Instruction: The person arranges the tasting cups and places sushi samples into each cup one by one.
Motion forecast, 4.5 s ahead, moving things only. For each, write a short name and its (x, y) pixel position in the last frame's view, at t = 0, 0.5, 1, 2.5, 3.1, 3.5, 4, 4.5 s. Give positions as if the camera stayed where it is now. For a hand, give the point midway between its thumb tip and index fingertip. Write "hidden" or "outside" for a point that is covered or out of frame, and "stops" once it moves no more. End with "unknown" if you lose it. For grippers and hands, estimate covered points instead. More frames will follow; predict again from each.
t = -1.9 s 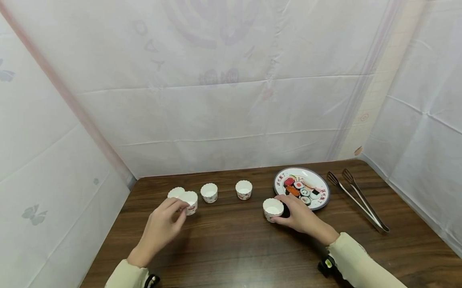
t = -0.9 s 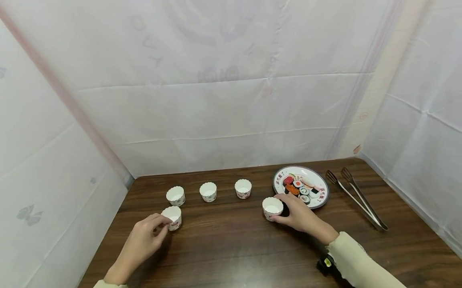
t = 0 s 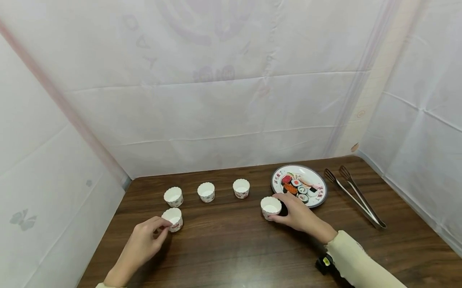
left hand: (163, 230) (160, 234) (159, 237) (234, 209) (262, 212) (268, 214) stops

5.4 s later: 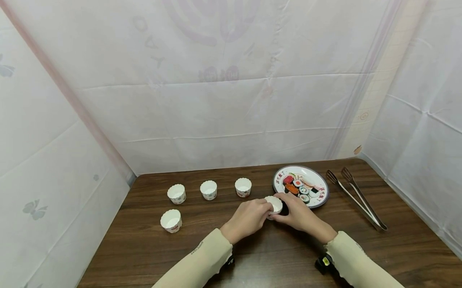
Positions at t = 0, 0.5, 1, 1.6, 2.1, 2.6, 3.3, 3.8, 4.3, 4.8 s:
white paper tasting cup: (274, 205) (274, 204) (271, 198) (255, 199) (238, 205) (224, 207) (210, 213) (207, 215) stops
left hand: (266, 214) (266, 213) (263, 207) (248, 209) (230, 214) (216, 217) (201, 224) (197, 226) (197, 226) (200, 221)

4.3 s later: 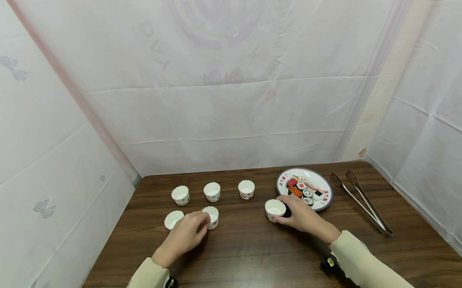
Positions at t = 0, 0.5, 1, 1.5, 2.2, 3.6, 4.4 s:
left hand: (200, 227) (203, 223) (220, 212) (241, 211) (264, 213) (270, 219) (266, 218)

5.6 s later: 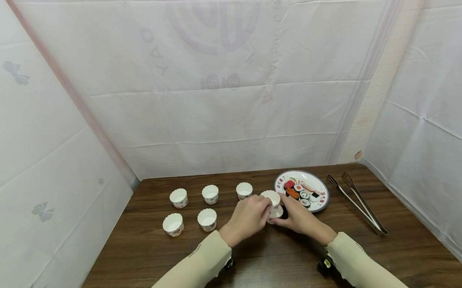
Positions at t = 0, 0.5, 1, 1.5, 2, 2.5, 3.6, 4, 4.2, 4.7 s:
white paper tasting cup: (271, 200) (259, 199) (250, 207) (250, 214) (249, 219) stops
stack of white paper cups: (274, 214) (273, 213) (273, 213) (273, 212) (273, 212) (273, 211) (269, 200) stops
left hand: (263, 209) (252, 208) (243, 215) (242, 222) (240, 227) (239, 228) (241, 227) (239, 219) (234, 217) (212, 214)
right hand: (267, 210) (267, 212) (267, 212) (267, 212) (267, 212) (266, 210) (263, 199) (263, 195) (268, 192) (287, 185)

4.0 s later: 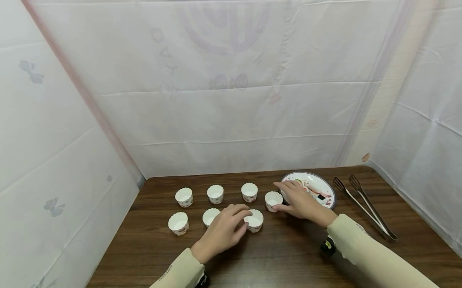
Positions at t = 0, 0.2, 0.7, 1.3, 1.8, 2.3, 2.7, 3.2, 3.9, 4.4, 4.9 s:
metal serving tongs: (365, 206) (365, 206) (365, 206) (365, 206) (365, 206) (365, 206) (365, 204) (364, 204) (364, 186) (352, 177) (346, 183)
left hand: (244, 220) (239, 218) (217, 214) (180, 208) (166, 216) (167, 220) (169, 222) stops
right hand: (269, 196) (273, 193) (292, 187) (324, 187) (343, 192) (355, 197) (356, 200) (356, 201) (364, 188) (353, 179) (346, 186)

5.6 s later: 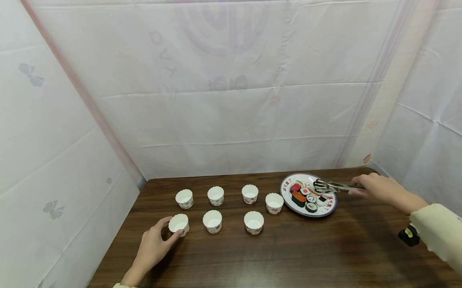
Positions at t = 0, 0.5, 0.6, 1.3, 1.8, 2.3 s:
metal serving tongs: (345, 187) (344, 188) (344, 188) (345, 186) (343, 177) (332, 171)
shrimp nigiri sushi piece: (316, 192) (316, 192) (316, 192) (316, 186) (311, 177) (302, 173)
right hand: (345, 190) (345, 191) (345, 191) (345, 188) (344, 178) (334, 173)

